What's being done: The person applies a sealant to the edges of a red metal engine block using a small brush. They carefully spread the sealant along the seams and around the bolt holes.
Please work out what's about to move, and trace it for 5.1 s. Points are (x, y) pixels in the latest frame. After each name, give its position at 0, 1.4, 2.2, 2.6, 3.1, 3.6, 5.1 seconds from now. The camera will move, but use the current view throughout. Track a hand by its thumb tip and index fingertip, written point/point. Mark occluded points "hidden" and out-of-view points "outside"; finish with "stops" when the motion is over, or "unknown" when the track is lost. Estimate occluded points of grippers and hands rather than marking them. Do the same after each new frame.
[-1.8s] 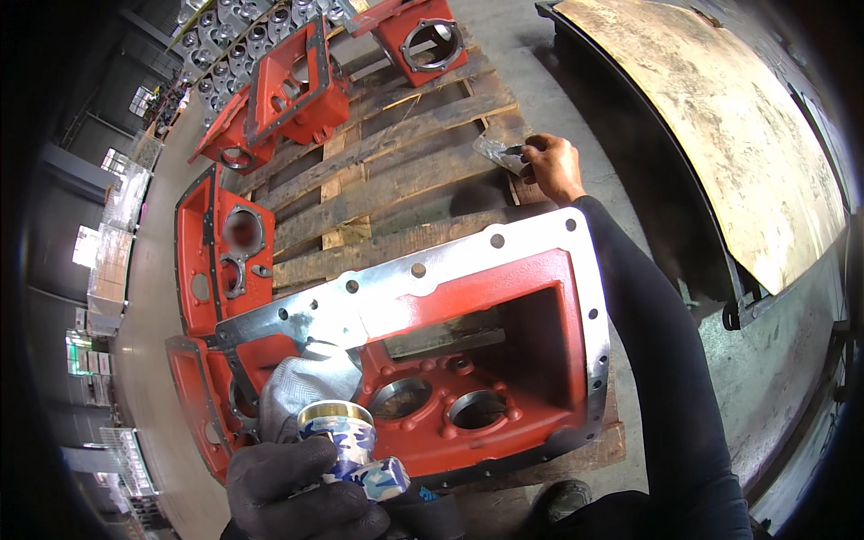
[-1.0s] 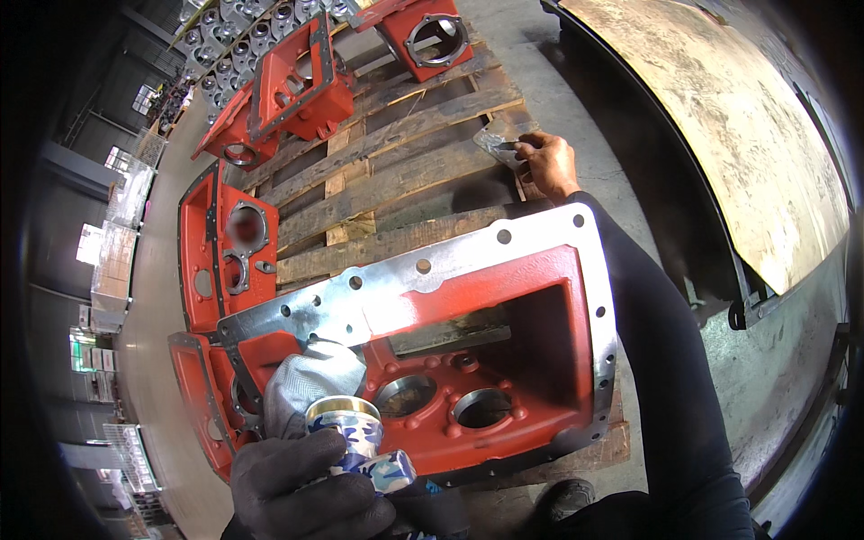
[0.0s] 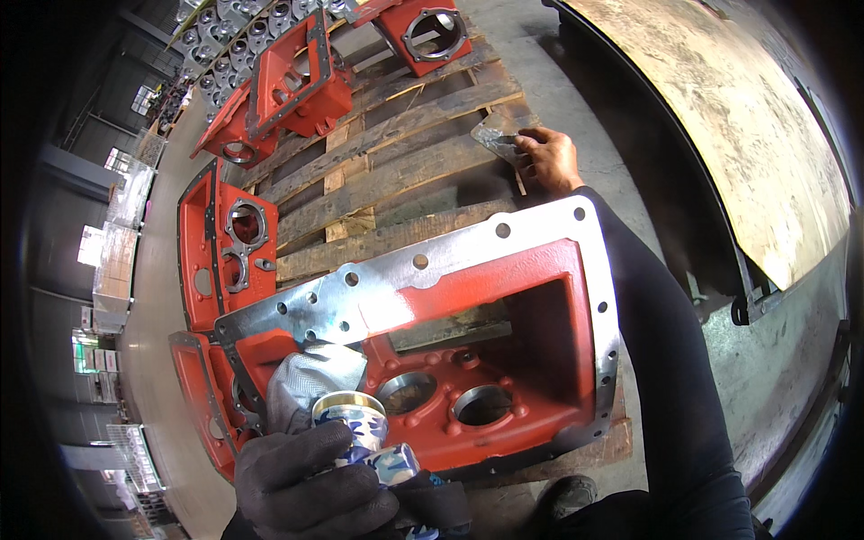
blue camouflage headlamp: (355, 435) (359, 480) (354, 475) (351, 478) (348, 479) stops
thin metal sealant applicator: (514, 140) (417, 364) (366, 340) (348, 340) (357, 350) (368, 360) (380, 357)
left hand: (354, 499)/(371, 493) (386, 513)/(395, 534) (378, 509)/(394, 532) (374, 514)/(388, 533) (371, 513)/(383, 533) (368, 515)/(380, 534) (366, 520)/(378, 536)
right hand: (521, 137)/(518, 134) (434, 378)/(425, 350) (401, 359)/(405, 347) (387, 352)/(381, 342) (388, 359)/(380, 353) (409, 375)/(420, 373) (407, 373)/(414, 361)

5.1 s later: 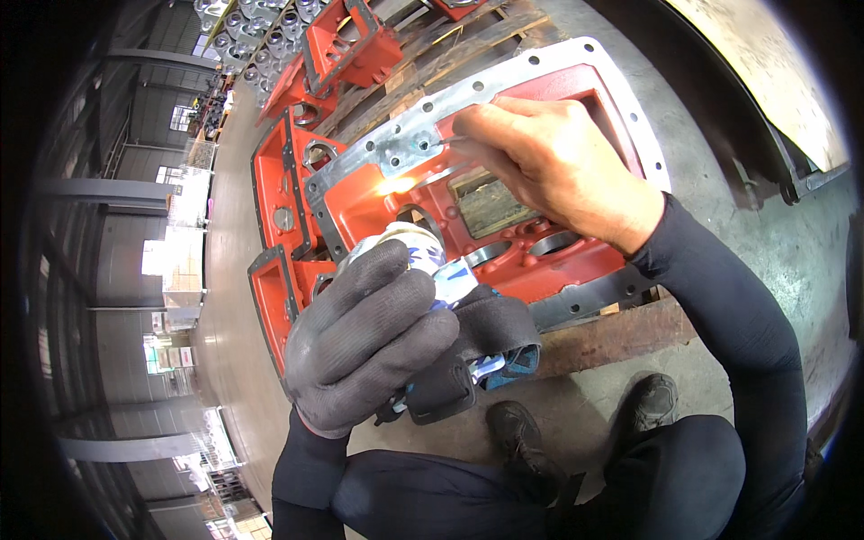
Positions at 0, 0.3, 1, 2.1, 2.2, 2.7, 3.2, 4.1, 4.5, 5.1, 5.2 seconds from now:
blue camouflage headlamp: (419, 265) (433, 254) (447, 248) (424, 258) (422, 260) (416, 267) (425, 267) (450, 254) (449, 249) (434, 249) (430, 252)
thin metal sealant applicator: (451, 140) (485, 130) (496, 156) (433, 144) (432, 145) (430, 148) (526, 111) (506, 166) (493, 153) (424, 156) (425, 152)
left hand: (437, 337)/(448, 316) (457, 326)/(465, 312) (495, 329)/(482, 306) (440, 334)/(461, 319) (435, 337)/(458, 321) (432, 348)/(452, 328) (443, 334)/(459, 325) (476, 318)/(490, 315) (481, 319)/(490, 309) (464, 321)/(471, 306) (461, 323)/(468, 309)
right hand: (475, 159)/(478, 137) (483, 144)/(490, 131) (497, 179)/(490, 143) (440, 166)/(431, 136) (440, 166)/(430, 134) (439, 165)/(422, 137) (516, 125)/(518, 100) (509, 186)/(509, 158) (490, 170)/(485, 140) (437, 173)/(433, 144) (436, 172)/(430, 144)

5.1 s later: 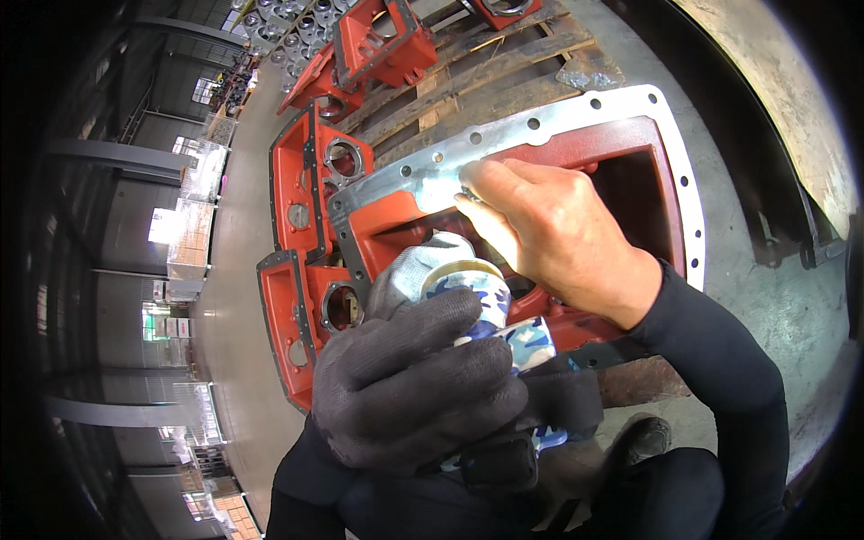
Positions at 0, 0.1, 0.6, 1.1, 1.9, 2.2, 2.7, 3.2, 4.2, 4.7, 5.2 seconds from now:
blue camouflage headlamp: (475, 310) (470, 313) (459, 314) (480, 311) (487, 310) (468, 337) (437, 344) (432, 329) (449, 322) (455, 319) (457, 308)
thin metal sealant applicator: (470, 194) (471, 191) (520, 157) (554, 207) (689, 120) (645, 88) (612, 82) (590, 85) (600, 82) (597, 83) (619, 73)
left hand: (495, 384)/(509, 380) (491, 386)/(504, 382) (476, 386)/(489, 387) (506, 379)/(516, 388) (501, 389)/(520, 380) (458, 391)/(435, 408) (442, 382)/(400, 409) (446, 366)/(410, 393) (458, 368)/(427, 396) (470, 352)/(437, 385) (441, 383)/(441, 358)
right hand: (480, 214)/(481, 184) (479, 213)/(478, 183) (519, 180)/(514, 148) (551, 228)/(551, 197) (716, 146)/(692, 103) (657, 87)/(648, 80) (616, 80)/(613, 78) (599, 85)/(597, 82) (600, 83)/(599, 80) (598, 86)/(598, 82) (620, 72)/(616, 68)

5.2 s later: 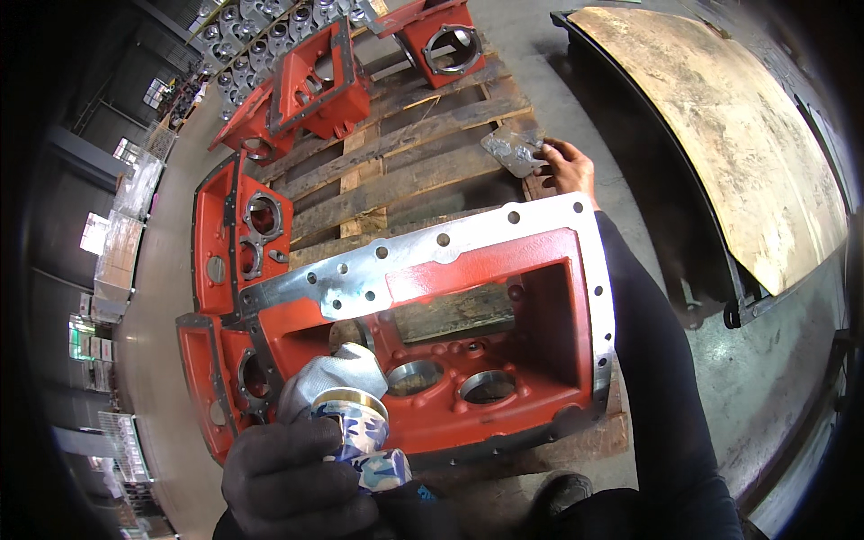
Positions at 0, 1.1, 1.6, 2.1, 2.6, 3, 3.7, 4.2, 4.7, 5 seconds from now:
blue camouflage headlamp: (355, 432) (338, 451) (367, 430) (361, 435) (355, 438) (345, 450) (344, 462) (333, 464) (328, 468) (327, 469)
thin metal sealant applicator: (543, 146) (585, 141) (426, 316) (398, 307) (395, 291) (392, 275) (426, 290) (371, 276) (391, 286) (404, 293)
left hand: (348, 491)/(343, 485) (365, 502)/(364, 518) (365, 461)/(394, 494) (369, 472)/(392, 498) (366, 487)/(377, 510) (365, 496)/(374, 520) (362, 511)/(375, 527) (361, 513)/(367, 532) (355, 518)/(359, 533) (352, 517)/(356, 533)
right hand: (544, 145)/(540, 140) (605, 167)/(602, 135) (430, 331)/(431, 302) (418, 323)/(401, 297) (410, 317)/(379, 300) (414, 296)/(399, 270) (411, 310)/(413, 286) (372, 304)/(392, 289) (380, 321)/(373, 315) (381, 319)/(376, 313)

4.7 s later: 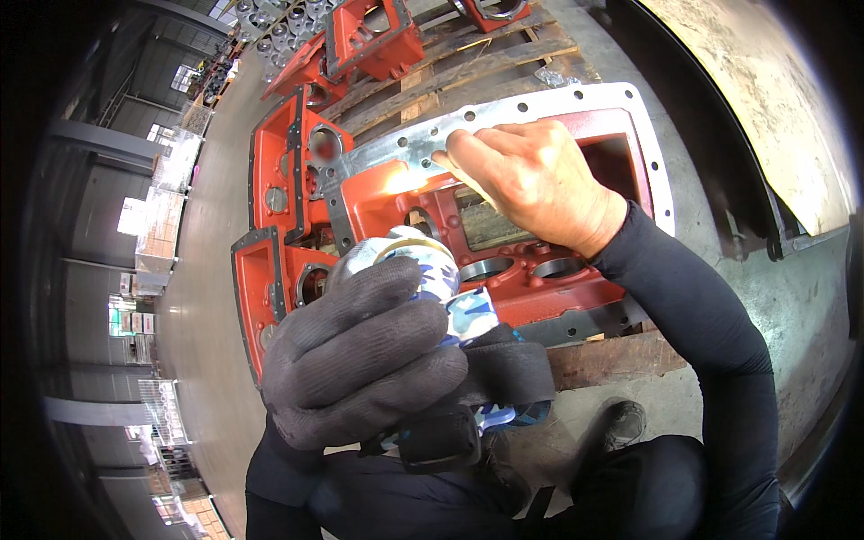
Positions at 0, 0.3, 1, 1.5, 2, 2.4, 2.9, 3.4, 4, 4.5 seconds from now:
blue camouflage headlamp: (427, 283) (425, 285) (459, 293) (476, 298) (469, 290) (467, 284) (470, 284) (465, 286) (472, 291) (482, 311)
thin metal sealant applicator: (492, 130) (504, 133) (535, 142) (494, 142) hidden hidden hidden hidden (538, 125) (571, 145)
left hand: (440, 368)/(455, 357) (437, 366)/(451, 359) (465, 370)/(482, 376) (482, 382)/(511, 391) (483, 359)/(510, 373) (488, 362)/(500, 363) (490, 360)/(490, 360) (481, 365)/(486, 370) (495, 361)/(487, 367) (487, 370)/(520, 391)
right hand: (476, 170)/(473, 157) (478, 167)/(477, 153) (528, 161)/(528, 130) (519, 168)/(506, 139) (508, 172)/(477, 149) (490, 165)/(480, 145) (484, 167)/(471, 146) (495, 165)/(480, 144) (567, 143)/(550, 119) (585, 162)/(582, 132)

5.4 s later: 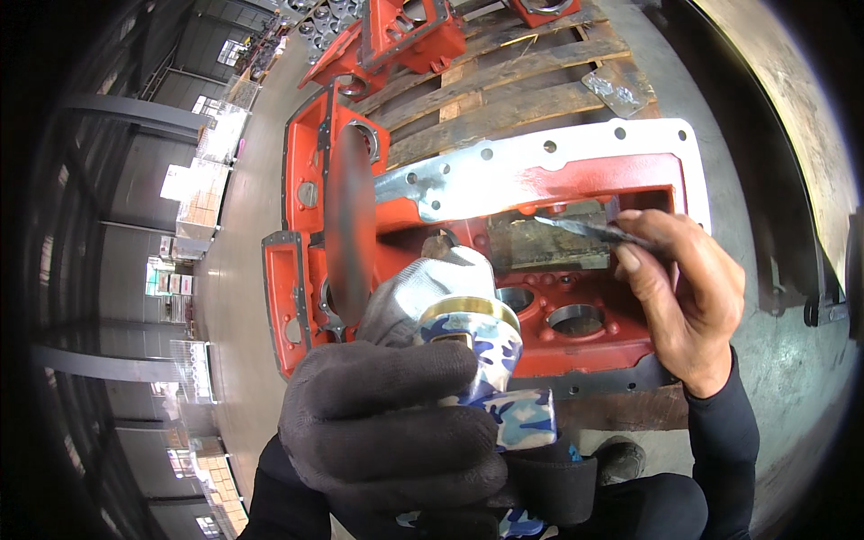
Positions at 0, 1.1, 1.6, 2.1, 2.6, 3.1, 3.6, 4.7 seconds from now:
blue camouflage headlamp: (475, 362) (458, 331) (477, 334) (467, 327) (469, 349) (502, 350) (506, 339) (453, 331)
thin metal sealant applicator: (607, 234) (597, 246) (589, 247) (589, 250) (570, 254) (600, 264) (767, 136) (679, 105)
left hand: (490, 448)/(488, 447) (445, 411)/(421, 428) (446, 393)/(438, 415) (441, 408)/(463, 396) (464, 429)/(447, 453) (475, 443)/(471, 420) (503, 421)/(494, 430) (440, 418)/(429, 414)
right hand: (629, 253)/(633, 225) (619, 264)/(625, 237) (610, 264)/(616, 240) (607, 265)/(613, 240) (596, 270)/(600, 245) (625, 280)/(630, 252) (775, 169)/(784, 155) (674, 101)/(681, 96)

